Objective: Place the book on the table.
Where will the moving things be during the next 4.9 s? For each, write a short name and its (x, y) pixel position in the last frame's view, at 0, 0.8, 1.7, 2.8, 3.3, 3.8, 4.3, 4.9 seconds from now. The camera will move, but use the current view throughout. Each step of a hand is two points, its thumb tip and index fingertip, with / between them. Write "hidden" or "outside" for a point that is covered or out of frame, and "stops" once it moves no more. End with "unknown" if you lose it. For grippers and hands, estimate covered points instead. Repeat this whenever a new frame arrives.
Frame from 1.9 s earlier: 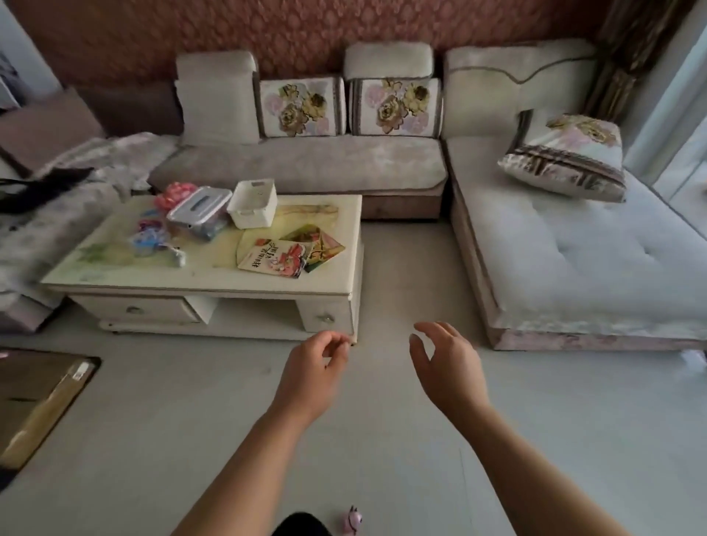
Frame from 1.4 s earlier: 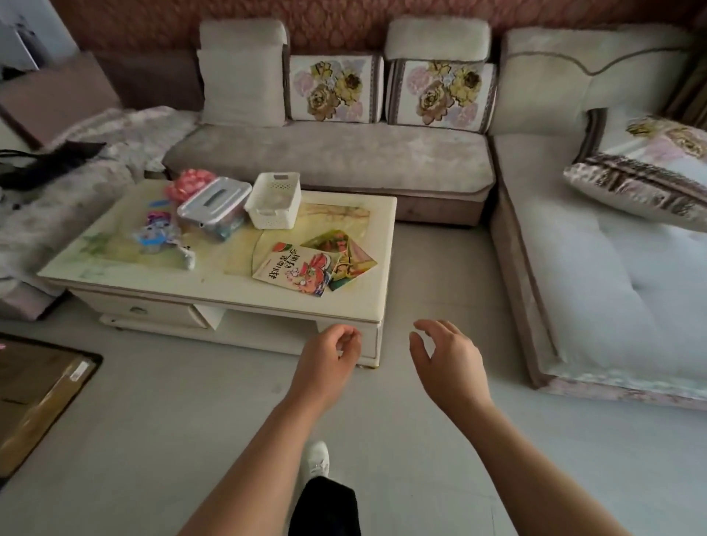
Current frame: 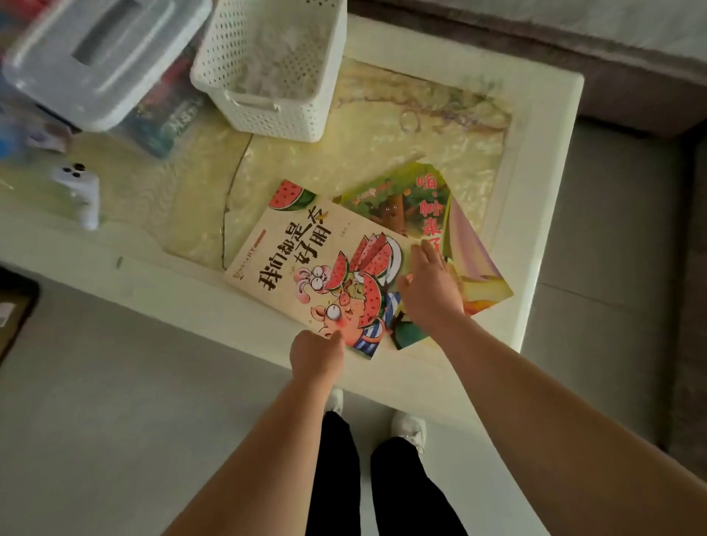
cream picture book with watermelon cover: (320, 269) (332, 269) (345, 271) (415, 240) outside hidden hidden hidden
green and yellow picture book: (431, 238) (436, 251) (440, 259) (594, 277) outside hidden hidden hidden
left hand: (335, 327)/(329, 352) (303, 322)/(290, 297) (308, 322)/(298, 294) (374, 279)/(370, 231) outside unknown
right hand: (402, 274)/(412, 249) (442, 323)/(457, 321) (429, 324)/(439, 318) (624, 390)/(607, 352) unknown

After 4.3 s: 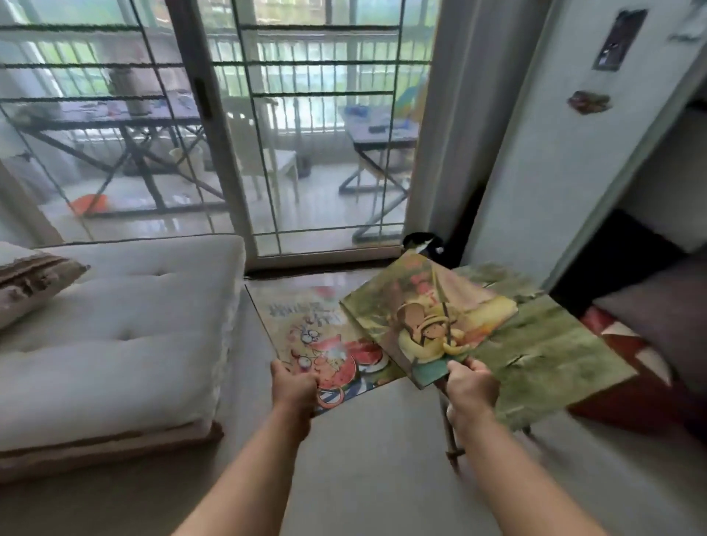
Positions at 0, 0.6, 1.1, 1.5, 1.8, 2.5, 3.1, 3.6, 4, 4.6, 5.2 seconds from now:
cream picture book with watermelon cover: (323, 340) (445, 308) (473, 329) (480, 357) (476, 372) (486, 383) stops
green and yellow picture book: (429, 315) (566, 309) (612, 330) (604, 334) (583, 340) (571, 351) stops
left hand: (316, 387)/(300, 360) (434, 312)/(429, 290) (481, 323)/(473, 306) (508, 347)/(495, 332) (511, 367)/(497, 353) (539, 325)/(532, 325) (597, 297)/(592, 288) (660, 323)/(653, 313) (595, 340)/(584, 334) (473, 373)/(453, 373) (455, 377)/(423, 377)
right hand: (448, 364)/(445, 356) (568, 358)/(567, 350) (618, 373)/(620, 364) (623, 362)/(617, 359) (601, 368)/(598, 370) (622, 351)/(619, 346) (690, 330)/(692, 316) outside (678, 366)/(671, 352) (547, 405)/(561, 406) (526, 408)/(561, 415)

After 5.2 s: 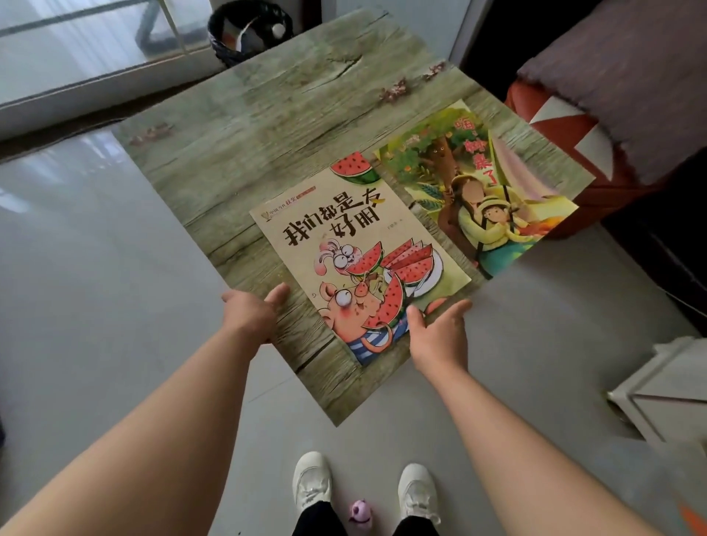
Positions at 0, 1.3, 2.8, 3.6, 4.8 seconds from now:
cream picture book with watermelon cover: (358, 256) (358, 256) (358, 256) (358, 256) (435, 251)
green wood-grain folding table: (356, 177) (301, 198) (311, 210) (301, 238) (301, 280)
left hand: (285, 285)/(231, 301) (335, 327)/(310, 358) (352, 330)/(334, 361) (424, 362)/(420, 381) (426, 266)/(391, 267)
right hand: (418, 304)/(476, 296) (476, 335)/(505, 290) (553, 303)/(571, 282) (587, 281)/(584, 270) (552, 213)/(544, 196)

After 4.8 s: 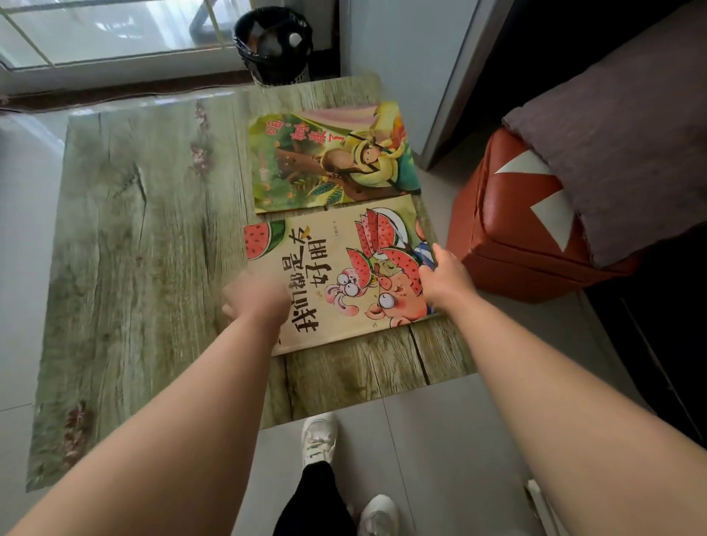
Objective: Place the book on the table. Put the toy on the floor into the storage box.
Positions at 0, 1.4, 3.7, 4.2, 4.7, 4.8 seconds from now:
cream picture book with watermelon cover: (340, 274) (364, 295) (402, 273) stops
red leather stool with white pinwheel pattern: (532, 219) (532, 219) hidden (517, 237) (516, 251) (515, 256)
left hand: (275, 281)/(249, 274) (274, 237)/(251, 230) unknown
right hand: (425, 263)/(433, 245) (425, 218)/(428, 214) unknown

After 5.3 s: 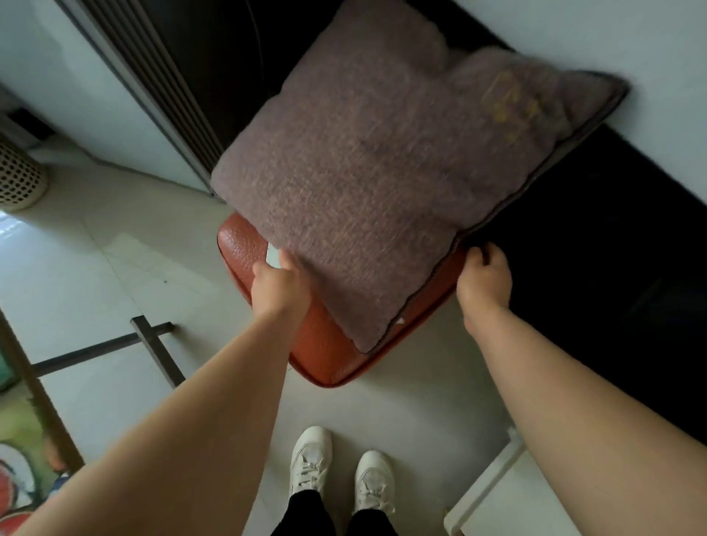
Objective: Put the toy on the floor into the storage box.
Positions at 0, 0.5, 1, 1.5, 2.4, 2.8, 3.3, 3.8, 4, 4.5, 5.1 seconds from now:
mauve fabric cushion: (392, 166) (383, 169) (410, 92) (479, 69) (466, 78) stops
left hand: (281, 248)/(270, 265) (355, 206)/(285, 242) (378, 170)/(345, 196) (448, 111)/(406, 136) (377, 176)/(379, 197) (56, 208)/(95, 214) unknown
right hand: (477, 247)/(483, 242) (492, 124)/(531, 157) (524, 39)/(538, 7) (586, 127)/(609, 96) (526, 170)/(557, 188) (361, 119)/(417, 120) unknown

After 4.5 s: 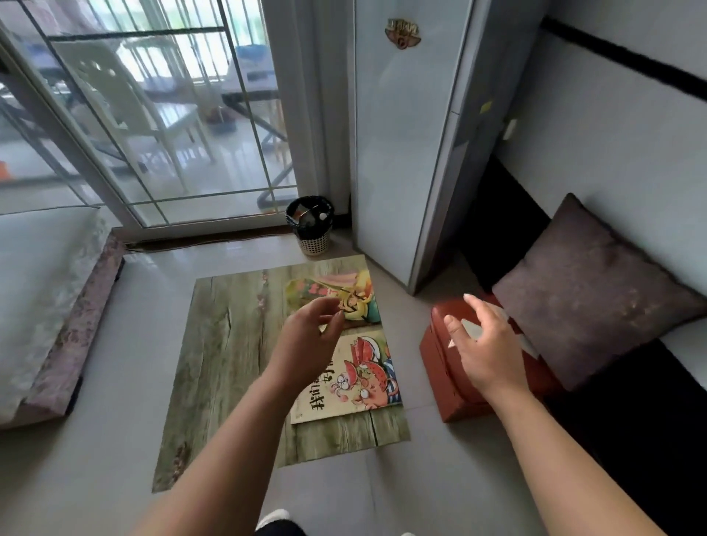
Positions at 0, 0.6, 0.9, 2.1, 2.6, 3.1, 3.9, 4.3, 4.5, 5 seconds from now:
left hand: (342, 311)/(340, 296) (275, 325)/(286, 318) (274, 355)/(287, 351) outside outside outside outside outside outside outside
right hand: (448, 314)/(466, 295) (363, 382)/(394, 376) (355, 441)/(391, 441) outside outside outside outside outside outside outside

